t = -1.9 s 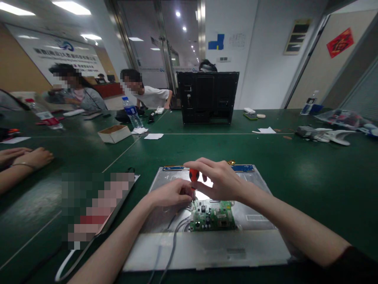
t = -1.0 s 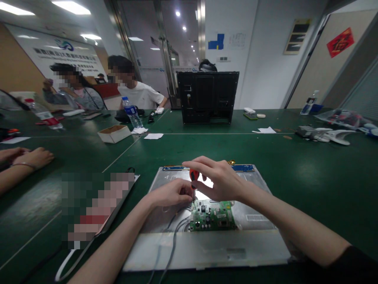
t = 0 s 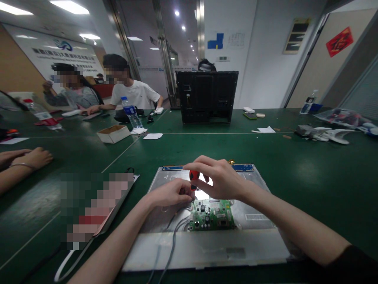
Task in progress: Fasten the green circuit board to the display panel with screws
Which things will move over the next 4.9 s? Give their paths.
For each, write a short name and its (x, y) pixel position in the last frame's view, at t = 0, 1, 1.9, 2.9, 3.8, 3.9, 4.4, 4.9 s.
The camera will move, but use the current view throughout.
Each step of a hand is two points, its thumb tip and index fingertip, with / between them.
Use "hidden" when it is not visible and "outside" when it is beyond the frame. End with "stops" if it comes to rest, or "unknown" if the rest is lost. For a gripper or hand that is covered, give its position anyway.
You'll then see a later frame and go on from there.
right hand: (193, 180)/(184, 171) (192, 182)/(181, 170) (193, 178)/(183, 168) (195, 179)/(182, 163) (193, 183)/(182, 167) (191, 183)/(182, 169) (195, 181)/(181, 168) (192, 186)/(179, 172)

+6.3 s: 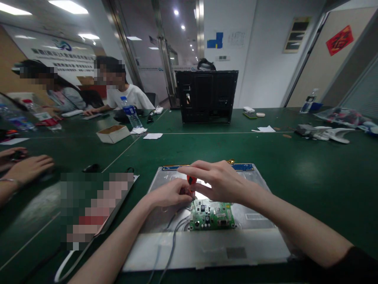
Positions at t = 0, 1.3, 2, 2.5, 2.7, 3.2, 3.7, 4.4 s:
right hand: (191, 185)/(179, 172) (190, 186)/(187, 175) (191, 183)/(192, 175) (193, 183)/(183, 169) (190, 187)/(187, 177) (191, 183)/(185, 172) (192, 184)/(181, 170) (189, 188)/(182, 174)

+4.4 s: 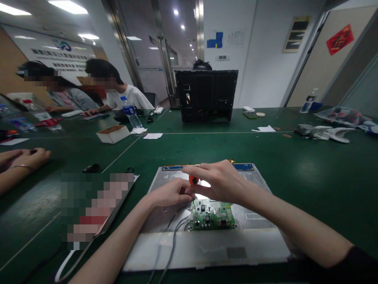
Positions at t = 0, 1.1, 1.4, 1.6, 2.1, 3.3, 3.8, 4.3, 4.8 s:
orange and black screwdriver: (193, 183) (193, 183) (194, 181) (193, 182) (194, 179) (191, 180) (193, 179) (200, 181) (200, 178)
right hand: (189, 188)/(183, 174) (189, 184)/(191, 181) (185, 185)/(191, 181) (186, 182)/(189, 179) (183, 181)/(188, 177) (186, 183)/(187, 177) (186, 182)/(189, 176) (198, 186)/(195, 174) (199, 183)/(198, 162)

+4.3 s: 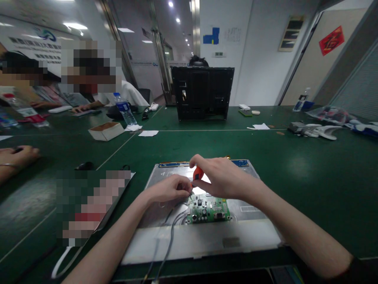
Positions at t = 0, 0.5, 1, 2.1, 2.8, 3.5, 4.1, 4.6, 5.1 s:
orange and black screwdriver: (197, 177) (196, 174) (195, 171) (192, 170) (190, 170) (190, 169) (193, 172) stops
right hand: (194, 182)/(191, 170) (196, 179)/(195, 158) (197, 176)/(194, 157) (191, 166)/(189, 159) (194, 170)/(186, 157) (193, 169)/(187, 157) (190, 171)/(192, 161) (190, 173)/(188, 162) (188, 174)/(190, 163)

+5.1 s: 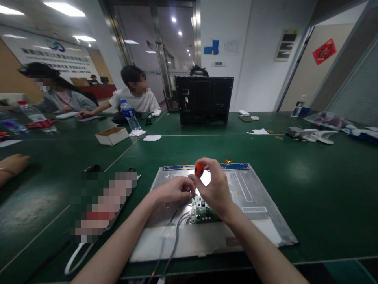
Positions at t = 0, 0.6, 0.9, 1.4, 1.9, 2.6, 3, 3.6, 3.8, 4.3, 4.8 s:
right hand: (193, 175)/(195, 165) (195, 174)/(196, 165) (194, 175)/(193, 164) (193, 175)/(192, 161) (197, 174)/(193, 159) (199, 171)/(196, 157) stops

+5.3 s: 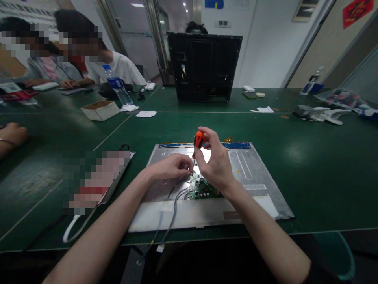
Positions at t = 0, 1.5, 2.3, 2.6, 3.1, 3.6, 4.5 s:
right hand: (197, 149)/(196, 128) (194, 151)/(190, 133) (194, 149)/(191, 137) (194, 151)/(188, 135) (196, 151)/(193, 135) (195, 150)/(192, 133) (192, 152)/(190, 132)

